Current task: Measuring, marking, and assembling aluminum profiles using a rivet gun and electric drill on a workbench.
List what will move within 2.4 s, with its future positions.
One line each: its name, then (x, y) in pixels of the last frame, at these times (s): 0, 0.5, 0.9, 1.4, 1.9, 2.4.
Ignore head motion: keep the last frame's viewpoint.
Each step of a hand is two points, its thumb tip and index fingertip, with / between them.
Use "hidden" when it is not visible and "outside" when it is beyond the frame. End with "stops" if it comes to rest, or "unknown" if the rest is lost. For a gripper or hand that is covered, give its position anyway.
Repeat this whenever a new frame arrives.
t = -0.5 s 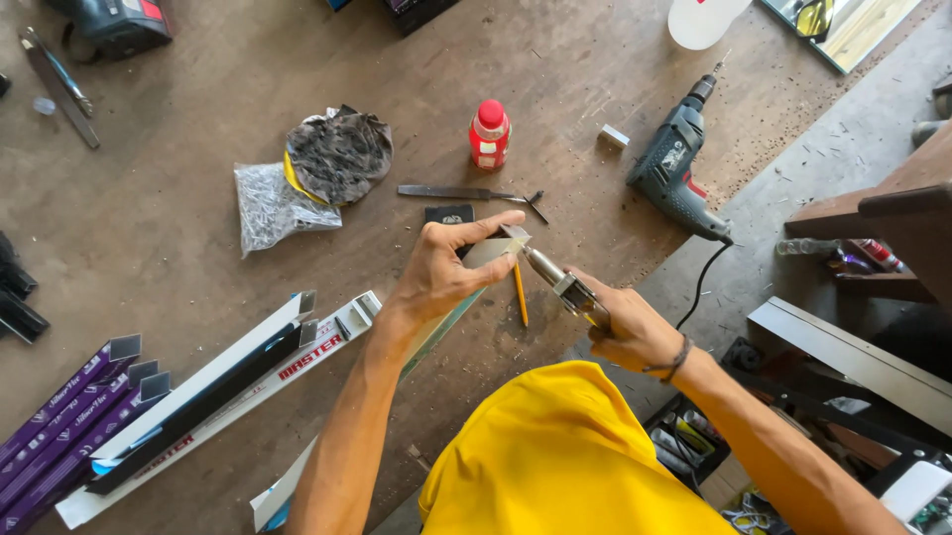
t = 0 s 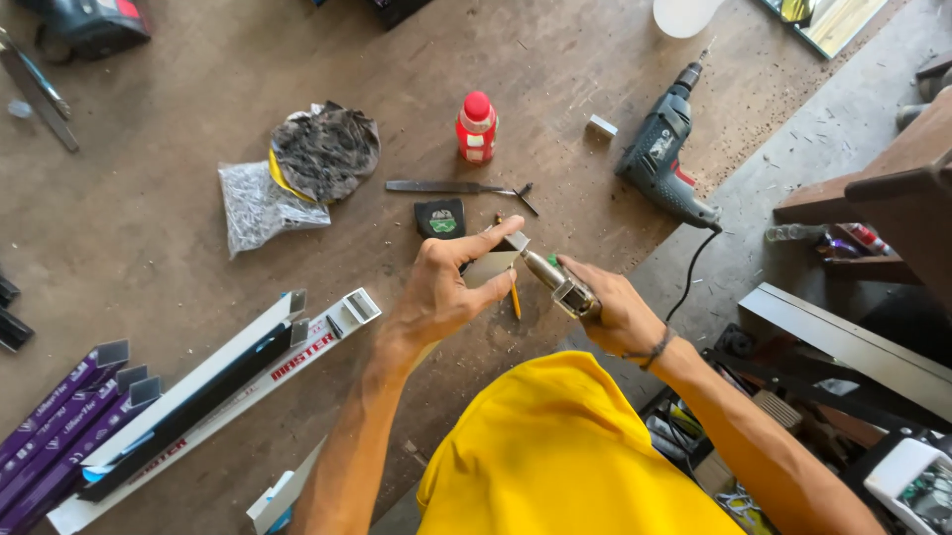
aluminum profile with blue film: (416, 358) (356, 403) (410, 395) (419, 385) (397, 359) (350, 398)
yellow hand rivet gun with green grip: (573, 296) (588, 297) (675, 365) (666, 344) (726, 314) (761, 306)
left hand: (517, 272)/(526, 218) (511, 277)/(507, 223) (545, 327)/(535, 293) (543, 314)/(535, 286) (486, 262)/(490, 246) (472, 296)/(465, 258)
right hand: (592, 311)/(561, 255) (567, 314)/(589, 285) (670, 394)/(679, 394) (666, 366)/(670, 365) (716, 346)/(729, 369) (762, 333)/(719, 311)

